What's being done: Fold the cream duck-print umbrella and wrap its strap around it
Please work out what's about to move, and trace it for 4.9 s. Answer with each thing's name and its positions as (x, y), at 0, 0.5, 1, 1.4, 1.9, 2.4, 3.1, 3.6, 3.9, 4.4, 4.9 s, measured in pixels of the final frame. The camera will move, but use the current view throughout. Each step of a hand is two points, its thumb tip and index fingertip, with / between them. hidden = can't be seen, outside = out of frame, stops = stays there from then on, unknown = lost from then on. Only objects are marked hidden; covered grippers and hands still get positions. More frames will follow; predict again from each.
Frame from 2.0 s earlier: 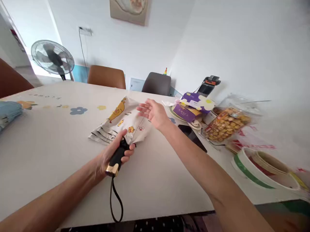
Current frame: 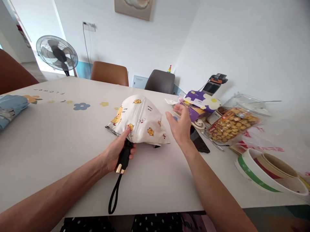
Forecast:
cream duck-print umbrella: (136, 125) (133, 123) (133, 123) (133, 124) (134, 124) (138, 127) (137, 128) (134, 123) (134, 122) (128, 120) (129, 119)
left hand: (132, 126)/(134, 136) (132, 127)/(135, 139) (132, 128)/(135, 140) (130, 125)/(136, 140) (131, 125)/(141, 142) (135, 127)/(141, 145) (134, 132)/(139, 145) (132, 136)/(137, 138) (137, 131)/(139, 139) (131, 127)/(133, 134) (133, 129)/(133, 134)
right hand: (167, 112)/(173, 106) (134, 142)/(132, 139) (136, 141)/(132, 139) (137, 139)/(134, 138) (143, 130)/(140, 128) (155, 121)/(153, 119) (148, 122)/(144, 122) (136, 141)/(135, 134) (144, 131)/(139, 122) (137, 136)/(134, 137) (142, 130)/(143, 127)

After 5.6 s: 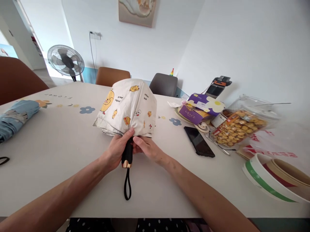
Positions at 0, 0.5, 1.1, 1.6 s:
cream duck-print umbrella: (130, 115) (147, 111) (165, 110) (148, 112)
right hand: (135, 135)/(134, 146) (134, 137)/(133, 131) (144, 132)/(145, 125) (140, 136)/(143, 140)

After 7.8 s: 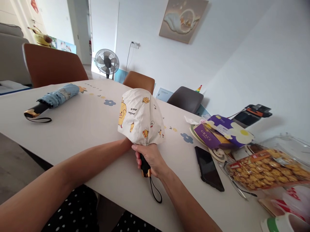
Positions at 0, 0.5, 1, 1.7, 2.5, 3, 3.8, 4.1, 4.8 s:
cream duck-print umbrella: (141, 122) (134, 126) (155, 119) (161, 122) (157, 122) (155, 123) (155, 123) (151, 126) (149, 127)
right hand: (133, 146)/(138, 153) (126, 156)/(134, 162) (144, 137)/(149, 148) (155, 132)/(156, 138) (155, 136)/(158, 140) (154, 135)/(155, 139) (149, 142)/(152, 145) (145, 147)/(149, 149) (141, 141)/(142, 144)

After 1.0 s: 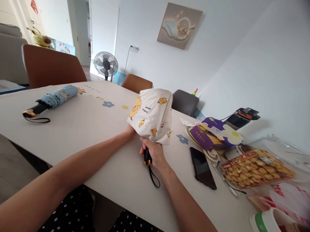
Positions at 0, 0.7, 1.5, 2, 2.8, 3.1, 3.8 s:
cream duck-print umbrella: (152, 120) (157, 123) (154, 123) (152, 124) (152, 124) (148, 127) (146, 128)
right hand: (141, 137)/(146, 148) (151, 133)/(153, 139) (152, 137)/(154, 140) (151, 136)/(152, 139) (146, 142)/(149, 145) (142, 147)/(146, 149) (138, 141)/(139, 144)

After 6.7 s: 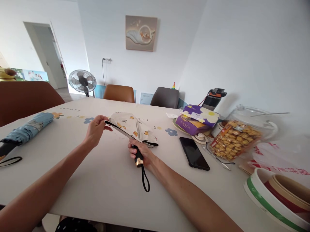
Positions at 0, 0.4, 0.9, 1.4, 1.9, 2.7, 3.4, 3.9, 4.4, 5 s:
cream duck-print umbrella: (132, 130) (129, 127) (133, 132) (132, 131) (132, 131) (127, 132) (113, 140) (113, 139) (113, 139) (121, 133)
left hand: (106, 123)/(108, 122) (101, 127)/(100, 127) (124, 137)/(126, 132) (127, 139)/(129, 141) (121, 132)/(121, 135) (119, 128)/(119, 119) (98, 114)/(94, 121) (103, 117)/(102, 122) (102, 117)/(100, 117) (108, 128)/(107, 129)
right hand: (130, 140)/(131, 142) (142, 131)/(131, 142) (140, 131)/(129, 145) (140, 131)/(129, 148) (136, 132)/(130, 145) (122, 143)/(124, 145) (111, 155)/(115, 154) (110, 156)/(111, 149) (111, 158)/(114, 154) (124, 147)/(129, 146)

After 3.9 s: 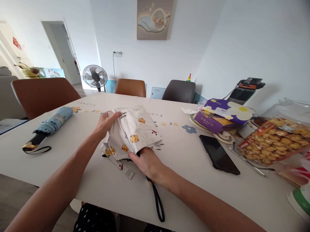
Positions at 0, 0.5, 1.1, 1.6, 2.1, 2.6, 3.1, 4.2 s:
cream duck-print umbrella: (131, 135) (131, 135) (139, 130) (157, 120) (151, 121) (153, 119) (140, 130) (142, 129)
left hand: (120, 112)/(119, 117) (119, 113)/(117, 112) (125, 123)/(123, 125) (137, 127)/(133, 124) (137, 132)/(141, 133) (140, 132)/(143, 125) (134, 119)/(140, 118) (114, 110)/(116, 113)
right hand: (129, 152)/(129, 145) (130, 155)/(133, 151) (143, 144)/(147, 143) (157, 130)/(159, 132) (152, 129)/(151, 133) (149, 138)/(153, 140) (139, 155)/(143, 157) (132, 148)/(137, 152)

